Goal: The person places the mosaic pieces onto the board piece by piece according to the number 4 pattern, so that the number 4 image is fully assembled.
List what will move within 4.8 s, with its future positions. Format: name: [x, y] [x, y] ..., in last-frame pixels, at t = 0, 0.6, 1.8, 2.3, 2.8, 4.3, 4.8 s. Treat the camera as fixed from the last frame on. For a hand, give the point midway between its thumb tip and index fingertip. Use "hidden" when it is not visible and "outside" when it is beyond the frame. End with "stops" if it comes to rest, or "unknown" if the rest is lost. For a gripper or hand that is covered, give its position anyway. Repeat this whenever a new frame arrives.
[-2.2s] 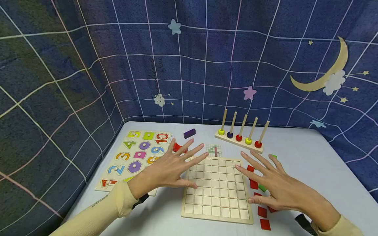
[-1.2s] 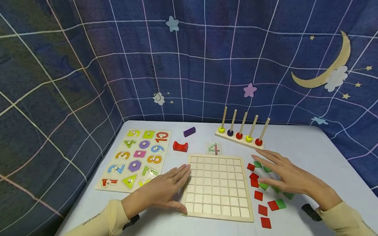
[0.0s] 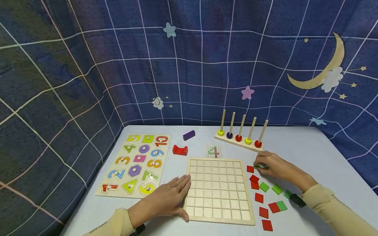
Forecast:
green square mosaic tile: [258, 166] [242, 162] [223, 163] stops
green square mosaic tile: hidden hidden hidden hidden hidden [265, 169] [249, 167]
right hand: [251, 168] [237, 165] [218, 166] [220, 166] [229, 165] [260, 171] [244, 169]

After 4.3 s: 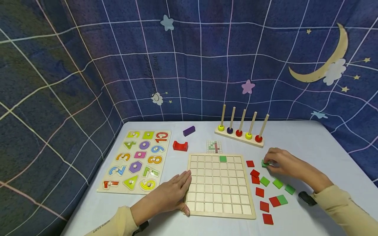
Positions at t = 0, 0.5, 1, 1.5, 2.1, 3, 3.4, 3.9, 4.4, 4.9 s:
green square mosaic tile: [266, 164] [250, 163] [230, 161] [215, 164] stops
right hand: [260, 166] [245, 164] [227, 162] [213, 166] [214, 168] [231, 164] [244, 163] [266, 158] [269, 154] [262, 155]

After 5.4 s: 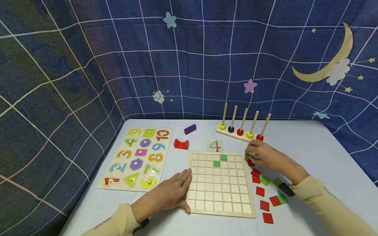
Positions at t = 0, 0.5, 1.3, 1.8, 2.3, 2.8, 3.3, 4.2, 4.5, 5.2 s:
light green square mosaic tile: [249, 156] [229, 159] [210, 170] stops
light green square mosaic tile: [265, 180] [265, 180] hidden hidden hidden hidden hidden [269, 181] [268, 181] [252, 179]
right hand: [243, 157] [224, 162] [206, 172] [206, 173] [206, 174] [216, 177] [236, 178] [260, 186] [260, 186] [248, 181]

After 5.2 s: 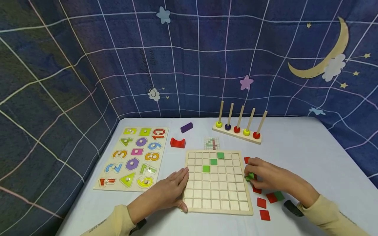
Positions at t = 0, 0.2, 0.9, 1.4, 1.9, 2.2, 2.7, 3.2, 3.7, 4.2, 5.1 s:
light green square mosaic tile: [249, 177] [241, 175] [209, 177] [199, 176] stops
right hand: [245, 179] [237, 177] [206, 178] [195, 178] [194, 178] [194, 178] [200, 175] [220, 174] [247, 174] [262, 175] [277, 184]

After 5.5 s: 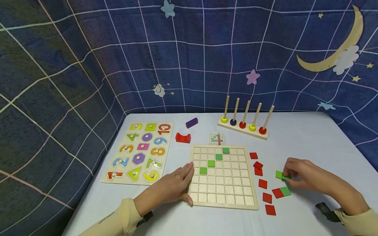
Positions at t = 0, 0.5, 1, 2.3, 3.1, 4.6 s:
green square mosaic tile: [286, 177] [266, 177] [245, 174] [203, 180] stops
right hand: [279, 179] [260, 179] [240, 177] [199, 181] [203, 181] [264, 173]

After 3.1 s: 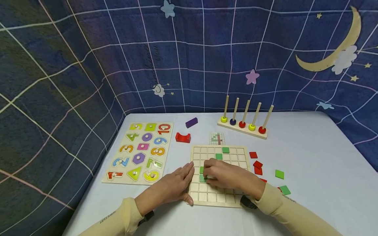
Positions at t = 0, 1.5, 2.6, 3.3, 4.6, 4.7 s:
light green square mosaic tile: [280, 174] hidden [272, 173] [245, 171] [212, 180] [212, 180]
right hand: [203, 180] [264, 172] [264, 177] [240, 173] [209, 180] [209, 181]

